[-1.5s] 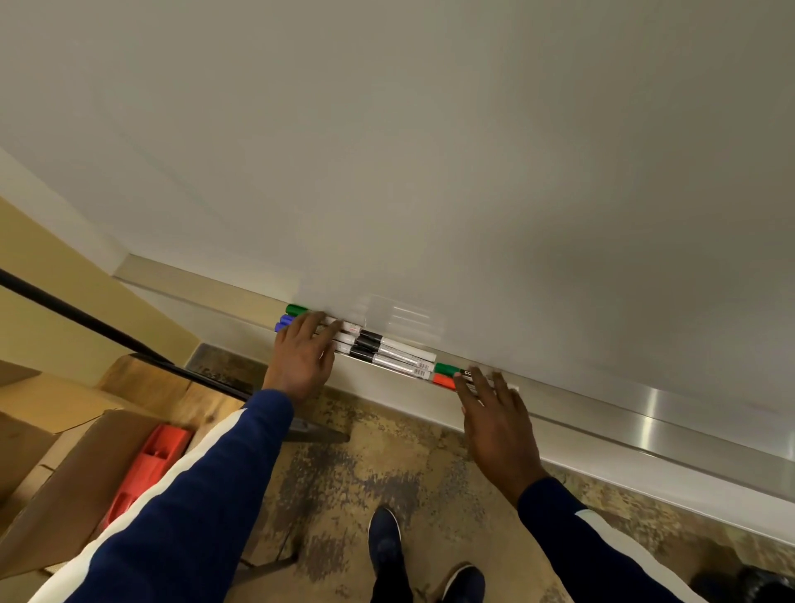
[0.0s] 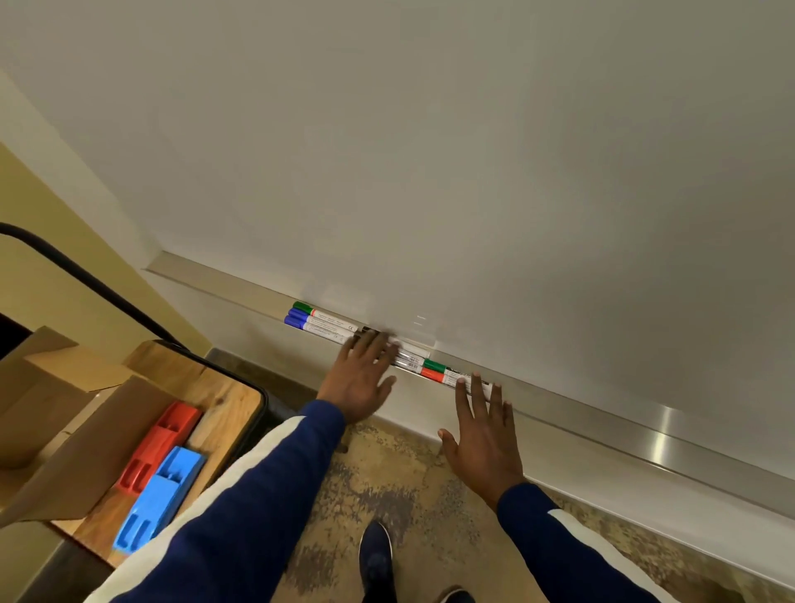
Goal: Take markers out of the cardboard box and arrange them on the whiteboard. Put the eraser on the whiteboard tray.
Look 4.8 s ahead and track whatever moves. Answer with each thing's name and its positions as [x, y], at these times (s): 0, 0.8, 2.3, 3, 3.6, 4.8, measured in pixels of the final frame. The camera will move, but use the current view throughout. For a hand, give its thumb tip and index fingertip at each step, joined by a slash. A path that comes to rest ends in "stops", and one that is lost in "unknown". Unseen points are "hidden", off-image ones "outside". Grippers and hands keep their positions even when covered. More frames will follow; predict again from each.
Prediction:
left hand: [395, 375]/[395, 340] [402, 379]/[394, 337] [399, 392]/[383, 348] [381, 366]/[346, 327] [390, 361]/[365, 321] [228, 444]/[194, 418]
right hand: [441, 430]/[464, 384] [437, 423]/[463, 374] [443, 421]/[453, 371] [438, 423]/[450, 373] [437, 422]/[448, 373] [262, 439]/[247, 393]

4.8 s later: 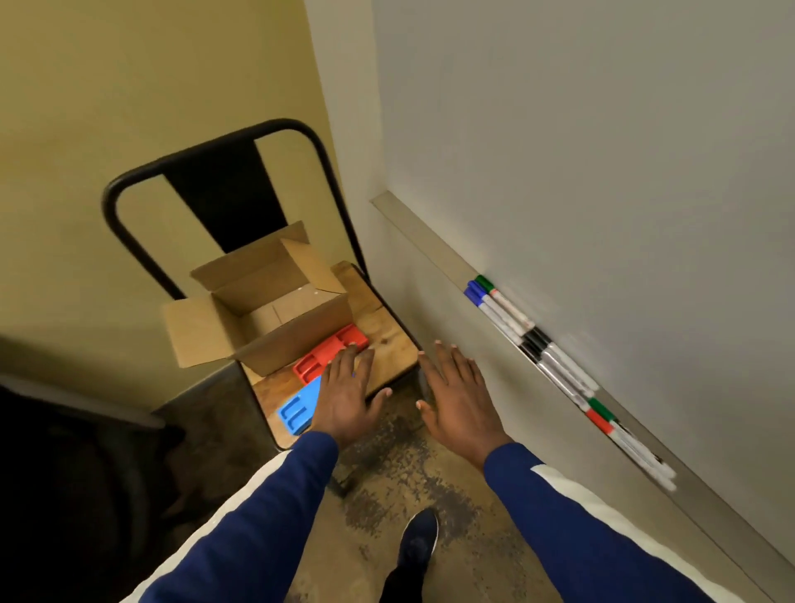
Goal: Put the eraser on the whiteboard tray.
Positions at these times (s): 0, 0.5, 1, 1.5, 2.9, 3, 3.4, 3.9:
blue whiteboard eraser: [308, 403] [320, 396] [324, 396] [341, 395] [750, 538] [744, 539] stops
red whiteboard eraser: [330, 353] [325, 358] [326, 356] [370, 352] outside outside outside outside
left hand: [390, 387]/[369, 348] [324, 414]/[298, 377] [322, 417]/[299, 377] [335, 416]/[320, 379] [726, 544]/[765, 507] [724, 545]/[765, 510] [714, 538]/[755, 512] [714, 539]/[738, 516]
right hand: [420, 399]/[424, 352] [349, 364]/[324, 345] [343, 349]/[332, 339] [383, 361]/[378, 334] outside outside outside outside

